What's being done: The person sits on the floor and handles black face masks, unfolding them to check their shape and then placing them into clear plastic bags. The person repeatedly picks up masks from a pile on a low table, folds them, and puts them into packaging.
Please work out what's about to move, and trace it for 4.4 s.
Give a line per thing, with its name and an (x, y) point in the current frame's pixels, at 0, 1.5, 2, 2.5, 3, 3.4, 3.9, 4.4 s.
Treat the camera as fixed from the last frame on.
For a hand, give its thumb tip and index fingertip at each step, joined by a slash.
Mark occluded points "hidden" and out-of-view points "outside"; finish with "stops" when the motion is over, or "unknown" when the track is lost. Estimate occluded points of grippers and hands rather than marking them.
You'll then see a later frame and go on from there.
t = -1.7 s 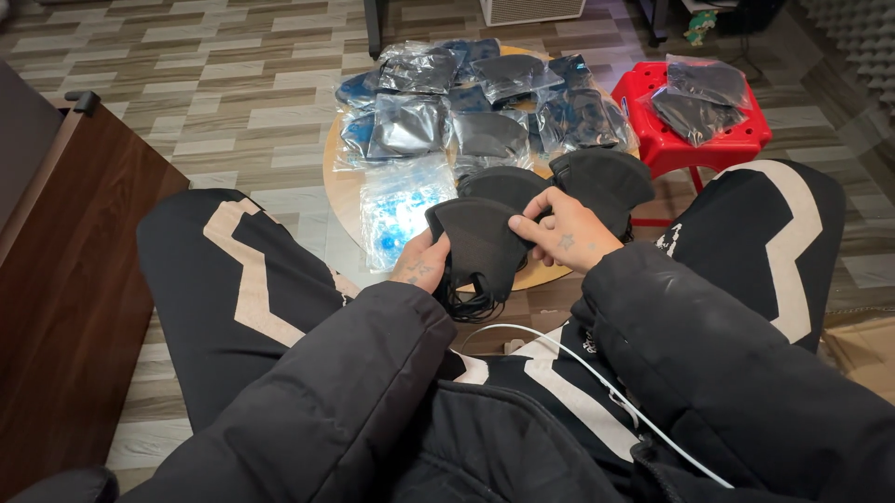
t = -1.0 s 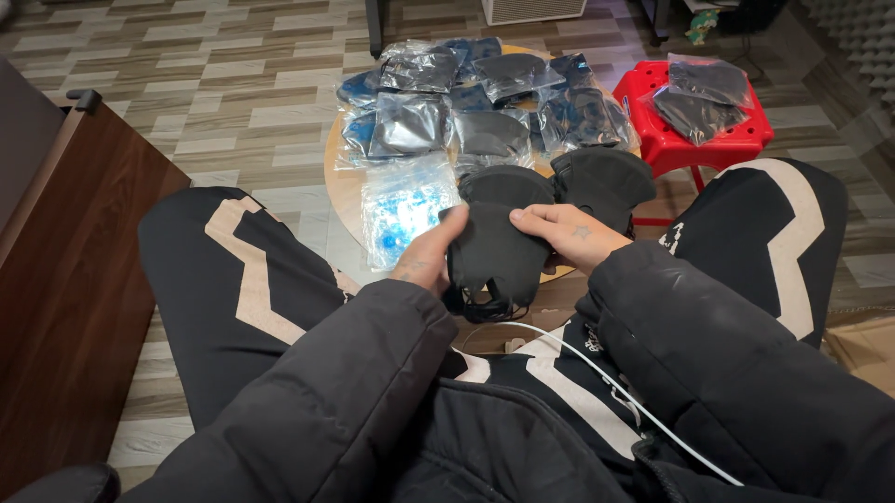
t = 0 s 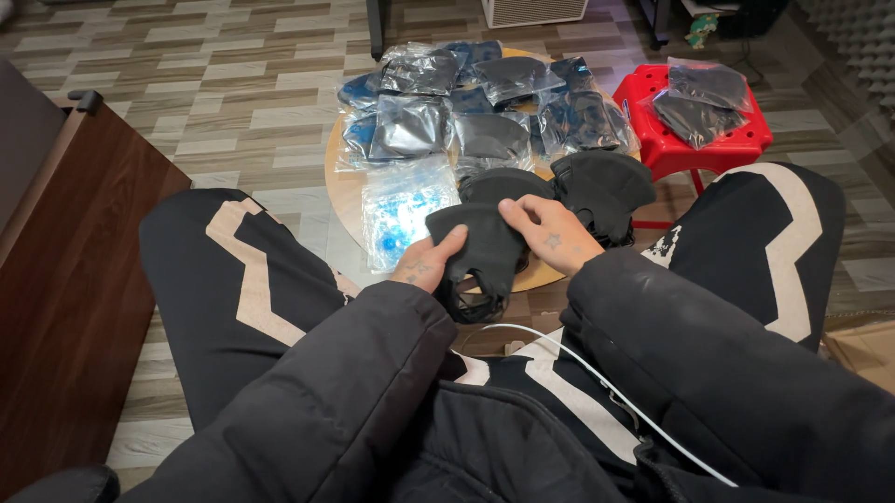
stack of black face masks: (478, 253) (447, 242) (474, 251) (489, 255) (492, 249) (496, 253) (515, 227) (523, 224)
single black face mask: (604, 189) (546, 186) (485, 242) (495, 248) hidden hidden hidden hidden
left hand: (485, 227)/(473, 238) (437, 220)/(411, 227) (458, 220)/(446, 218) (475, 204)/(463, 224) (439, 197)/(462, 189) (447, 198)/(472, 197) (482, 211)/(474, 209) (427, 248)/(399, 237)
right hand: (497, 202)/(500, 227) (582, 173)/(579, 162) (511, 224)/(514, 215) (518, 222)/(525, 216) (512, 210)/(506, 234) (510, 207)/(512, 234) (513, 205)/(519, 207) (528, 205)/(535, 209)

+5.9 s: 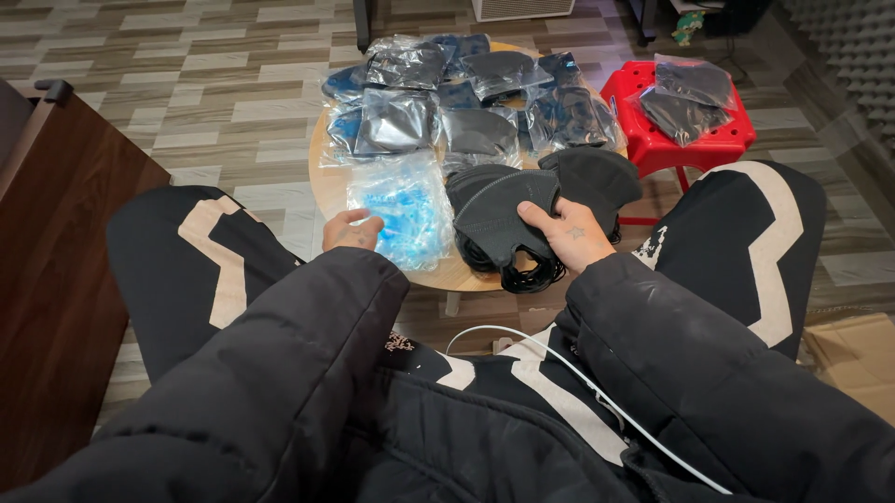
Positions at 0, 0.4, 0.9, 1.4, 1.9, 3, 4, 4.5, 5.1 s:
stack of black face masks: (509, 221) (508, 222) (507, 221) (498, 225) (506, 217) (554, 123) (493, 218) (499, 208) (477, 215)
clear plastic bag: (401, 210) (400, 214) (399, 220) (400, 222) (404, 215) (457, 176) (465, 216) (468, 204) (460, 211)
left hand: (375, 222)/(363, 216) (384, 223)/(386, 221) (374, 211)/(375, 203) (394, 211)/(388, 207) (391, 200)/(371, 173) (443, 185)/(437, 183) (483, 189)/(477, 175) (442, 167)/(426, 147) (469, 188)/(458, 183)
right hand: (520, 205)/(527, 206) (520, 205)/(525, 207) (516, 203)/(523, 205) (506, 205)/(513, 205) (509, 198)/(516, 199) (566, 104)/(560, 86) (504, 205)/(499, 199) (510, 203)/(503, 197) (481, 202)/(488, 203)

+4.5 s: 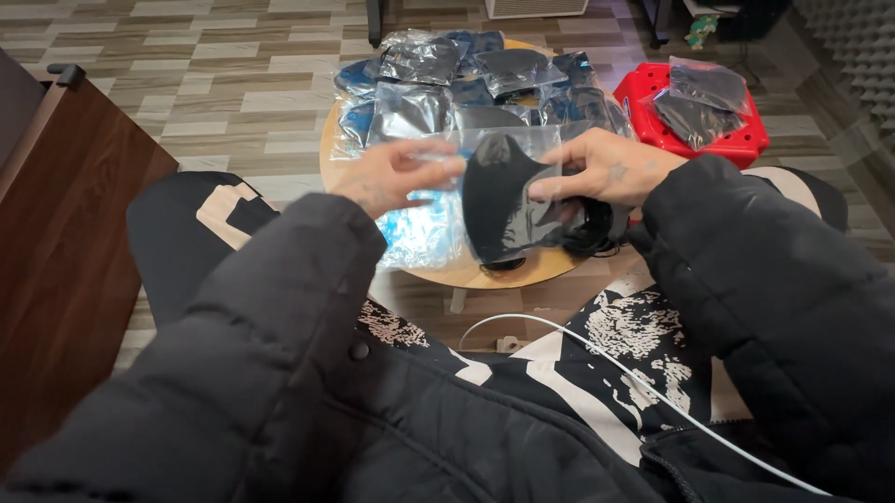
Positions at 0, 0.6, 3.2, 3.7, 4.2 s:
stack of black face masks: (517, 203) (496, 209) hidden hidden hidden
left hand: (464, 159)/(445, 138) (491, 181)/(477, 176) (527, 239)/(518, 233) (513, 236)/(504, 232) (508, 237)/(500, 232)
right hand: (530, 198)/(522, 192) (501, 196)/(507, 197) unknown

